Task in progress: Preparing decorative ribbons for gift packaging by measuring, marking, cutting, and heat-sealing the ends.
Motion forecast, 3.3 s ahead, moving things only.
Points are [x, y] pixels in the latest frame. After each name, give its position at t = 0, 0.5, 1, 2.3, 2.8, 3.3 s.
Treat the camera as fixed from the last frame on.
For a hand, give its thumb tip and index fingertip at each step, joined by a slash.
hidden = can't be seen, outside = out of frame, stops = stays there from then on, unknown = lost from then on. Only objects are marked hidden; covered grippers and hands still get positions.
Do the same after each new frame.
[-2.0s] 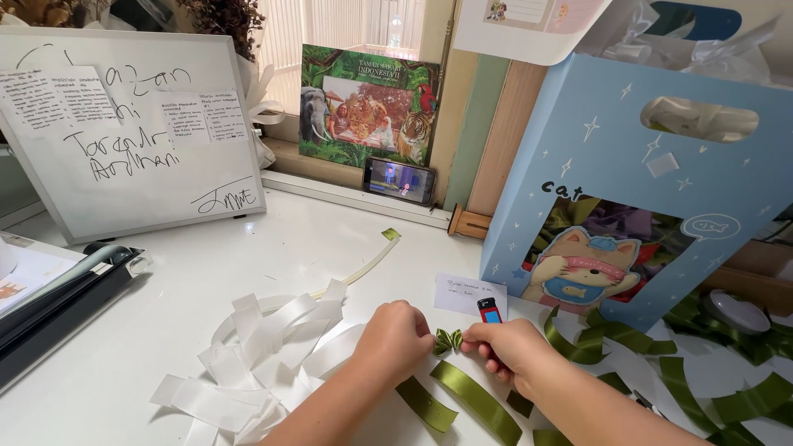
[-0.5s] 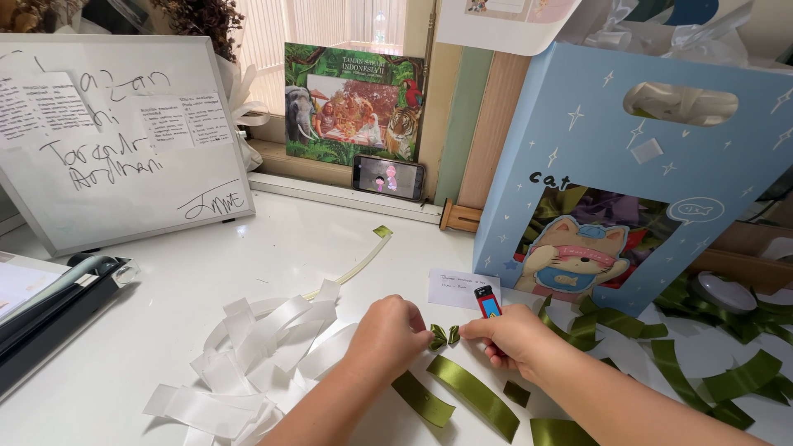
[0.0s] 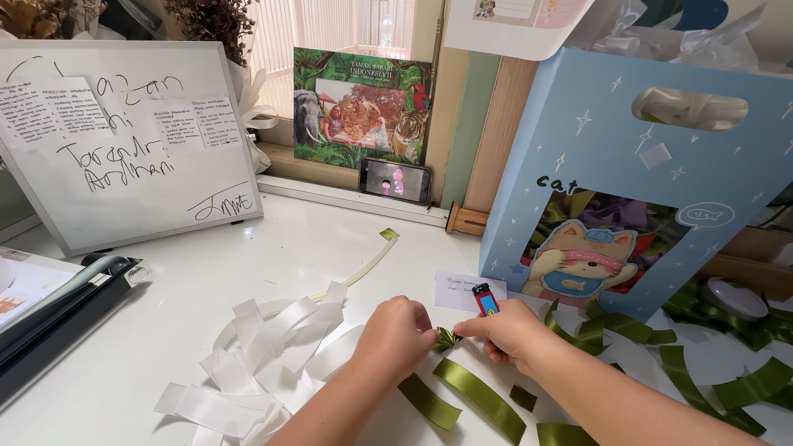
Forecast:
red and blue lighter: [488, 304] [483, 303] [481, 303] [499, 287] [500, 310] [507, 301]
left hand: [427, 332]/[426, 339] [425, 330]/[425, 336] [421, 328]/[426, 334] [416, 316]/[425, 321] [427, 326]/[428, 331] [409, 329]/[405, 330]
right hand: [454, 329]/[479, 323] [451, 327]/[479, 320] [451, 329]/[481, 324] [468, 298]/[480, 315] [468, 332]/[492, 330] [494, 306]/[503, 316]

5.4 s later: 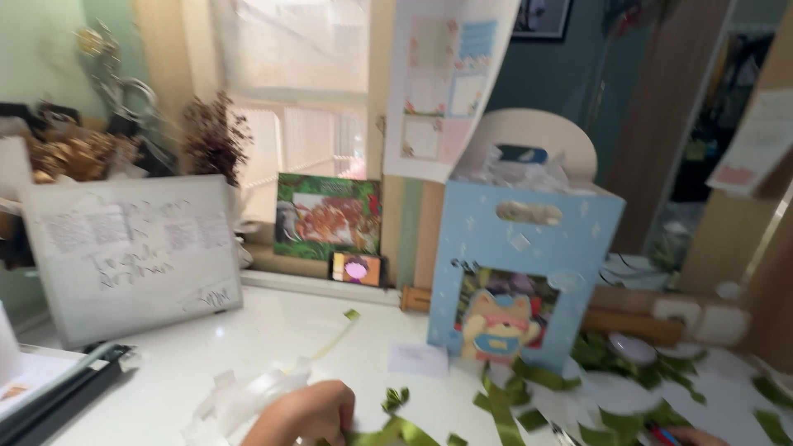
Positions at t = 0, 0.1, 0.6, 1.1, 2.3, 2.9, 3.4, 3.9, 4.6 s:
red and blue lighter: [665, 436] [673, 441] [670, 445] hidden hidden outside stops
green satin ribbon strip: hidden [359, 442] [376, 429] [482, 413] [588, 405] hidden hidden outside outside
right hand: [686, 403]/[694, 406] [669, 425]/[678, 427] outside/[661, 437] [648, 421]/[642, 408] [610, 415]/[609, 412] unknown

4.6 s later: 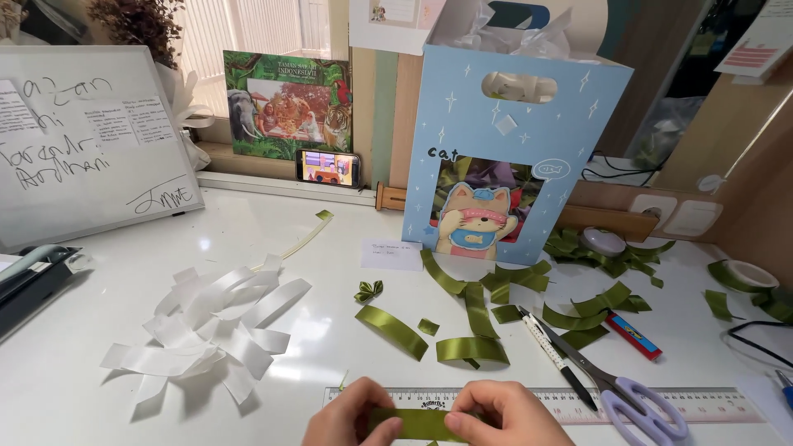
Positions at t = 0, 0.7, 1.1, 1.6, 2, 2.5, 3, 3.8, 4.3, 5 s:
green satin ribbon strip: [419, 424] [393, 408] [387, 409] [390, 418] [391, 421] [394, 418] [397, 417] [393, 416] [391, 415] [387, 416]
left hand: [395, 427]/[384, 420] [392, 439]/[398, 432] [378, 439]/[380, 419] [385, 435]/[387, 423] [388, 439]/[386, 428] [382, 439]/[385, 429] [381, 435]/[386, 409] [367, 436]/[379, 411] [365, 437]/[379, 410] outside/[383, 409]
right hand: [444, 418]/[456, 431] [415, 397]/[426, 409] [426, 408]/[431, 388] [439, 422]/[458, 383] [444, 421]/[461, 388] [450, 420]/[462, 391] [447, 423]/[458, 394] [448, 434]/[438, 398] [443, 437]/[441, 393] [443, 430]/[437, 421]

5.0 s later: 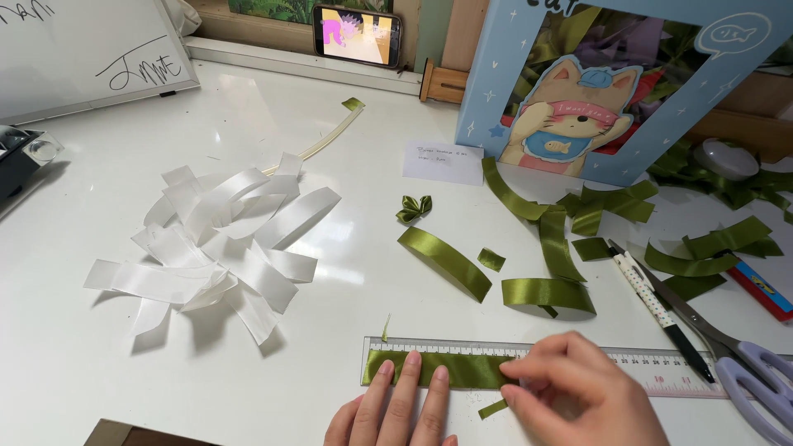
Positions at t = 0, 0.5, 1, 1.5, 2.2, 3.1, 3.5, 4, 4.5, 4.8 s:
left hand: [452, 438]/[438, 366] [448, 436]/[438, 368] [447, 435]/[434, 371] [435, 428]/[427, 377] [459, 409]/[467, 383] [456, 408]/[467, 384] stops
right hand: [507, 388]/[500, 377] [519, 390]/[506, 377] [515, 385]/[514, 364] [514, 384]/[514, 359] [514, 386]/[509, 372] [520, 389]/[511, 367] [510, 396]/[499, 353] [498, 396]/[505, 372] [497, 381]/[508, 355] [491, 388]/[498, 372]

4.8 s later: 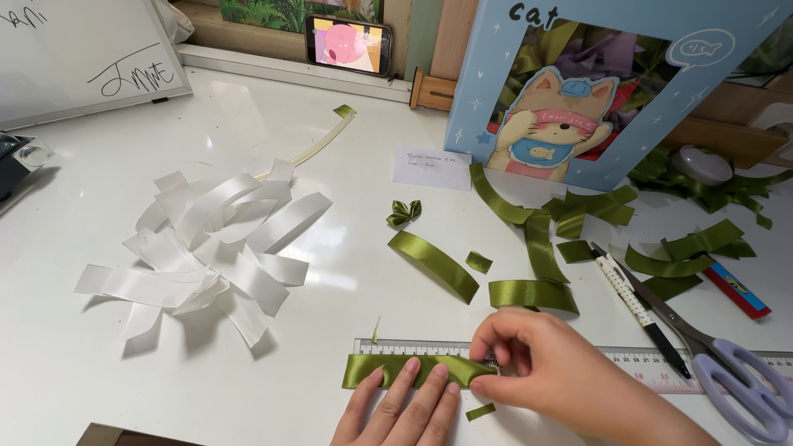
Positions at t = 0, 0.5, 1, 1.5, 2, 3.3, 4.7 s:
left hand: [443, 409]/[453, 386] [440, 409]/[451, 386] [444, 410]/[455, 387] [464, 445]/[457, 385] outside/[457, 385] outside/[454, 382] [464, 422]/[456, 365]
right hand: [475, 386]/[481, 371] [484, 369]/[501, 351] [491, 371]/[501, 331] [489, 375]/[509, 333] [494, 366]/[514, 335] [483, 369]/[507, 333] [479, 369]/[504, 330]

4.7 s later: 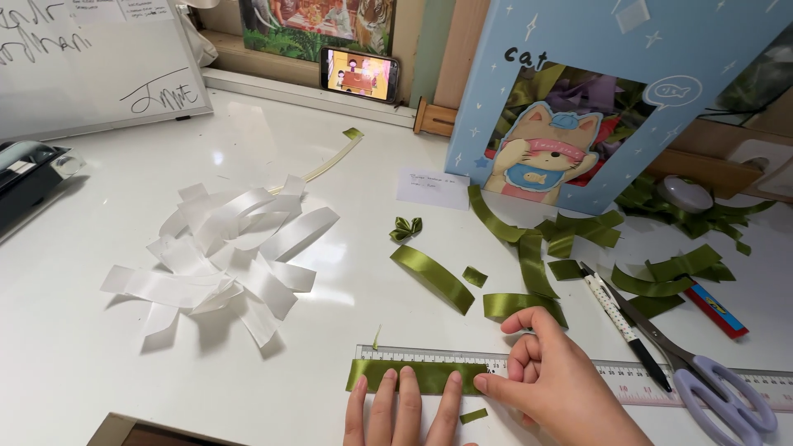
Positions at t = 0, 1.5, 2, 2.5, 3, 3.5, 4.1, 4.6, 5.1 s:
left hand: [461, 423]/[455, 370] [478, 440]/[457, 367] [478, 439]/[459, 367] [481, 441]/[459, 368] [484, 442]/[461, 368] [445, 409]/[453, 386] outside/[385, 410] [395, 429]/[413, 399] [423, 418]/[432, 377]
right hand: [476, 377]/[500, 341] [493, 379]/[479, 369] [489, 378]/[495, 358] [488, 390]/[486, 370] [486, 399]/[486, 376] [474, 390]/[479, 377] stops

